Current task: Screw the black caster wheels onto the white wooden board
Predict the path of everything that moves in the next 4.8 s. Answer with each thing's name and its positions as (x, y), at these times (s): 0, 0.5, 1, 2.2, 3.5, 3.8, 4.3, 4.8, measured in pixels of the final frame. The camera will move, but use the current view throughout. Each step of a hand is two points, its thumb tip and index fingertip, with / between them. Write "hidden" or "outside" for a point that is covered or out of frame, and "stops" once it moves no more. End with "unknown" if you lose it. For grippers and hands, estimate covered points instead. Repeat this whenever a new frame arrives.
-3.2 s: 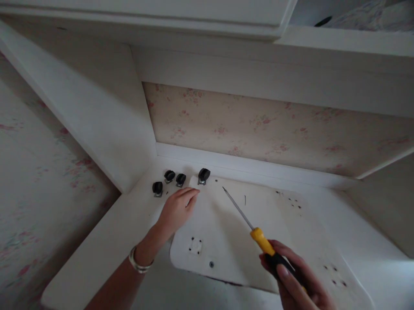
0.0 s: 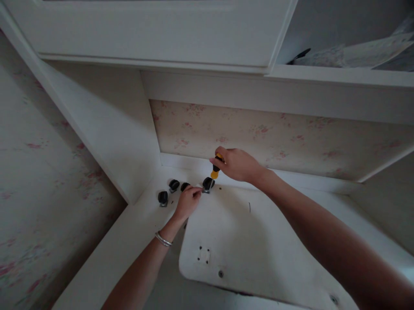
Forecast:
right hand: (212, 159)/(216, 157) (208, 163)/(211, 157) (208, 166)/(214, 158) (214, 169)/(218, 161) (212, 164)/(220, 161) (211, 167)/(219, 161) stops

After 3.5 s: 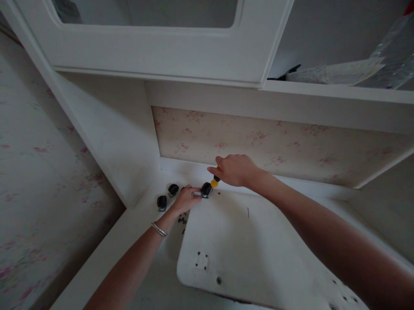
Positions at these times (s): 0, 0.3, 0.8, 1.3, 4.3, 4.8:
left hand: (199, 197)/(204, 193) (198, 198)/(203, 192) (198, 198)/(203, 193) (198, 198)/(205, 193) (177, 216)/(173, 213) (174, 212)/(173, 213)

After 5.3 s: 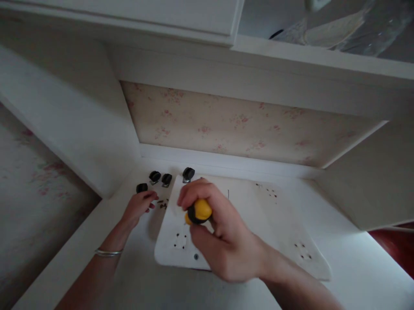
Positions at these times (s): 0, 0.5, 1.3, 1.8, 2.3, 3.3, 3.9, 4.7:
yellow and black screwdriver: (198, 213) (213, 207) (214, 209) (215, 212) (216, 210) (208, 217) (201, 164) (188, 162)
small dark screw: hidden (175, 197) (176, 200) (174, 202) (175, 201) (175, 203) (181, 175) hidden
right hand: (198, 235)/(181, 213) (226, 217)/(242, 218) (228, 216)/(242, 216) (231, 219)/(245, 221) (232, 217)/(246, 218) (223, 230)/(235, 241) (209, 160)/(219, 155) (191, 154)/(195, 148)

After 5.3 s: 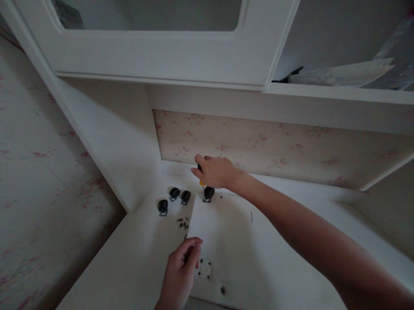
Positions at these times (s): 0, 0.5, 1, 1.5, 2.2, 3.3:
left hand: (200, 243)/(203, 246) (200, 239)/(202, 239) (208, 187)/(202, 180) (209, 182)/(208, 177) (211, 183)/(211, 176) (212, 185)/(210, 176)
right hand: (195, 169)/(197, 165) (192, 171)/(200, 164) (195, 173)/(203, 162) (201, 173)/(206, 164) (202, 172)/(205, 164) (201, 174)/(209, 166)

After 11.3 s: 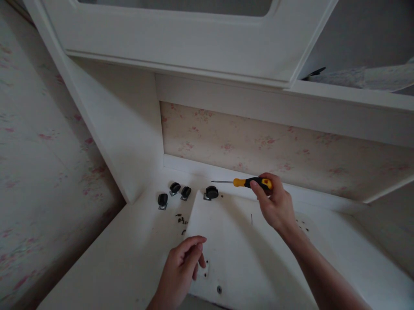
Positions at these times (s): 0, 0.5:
yellow and black screwdriver: (244, 183) (216, 172)
right hand: (253, 183)/(258, 179) (217, 163)/(222, 159)

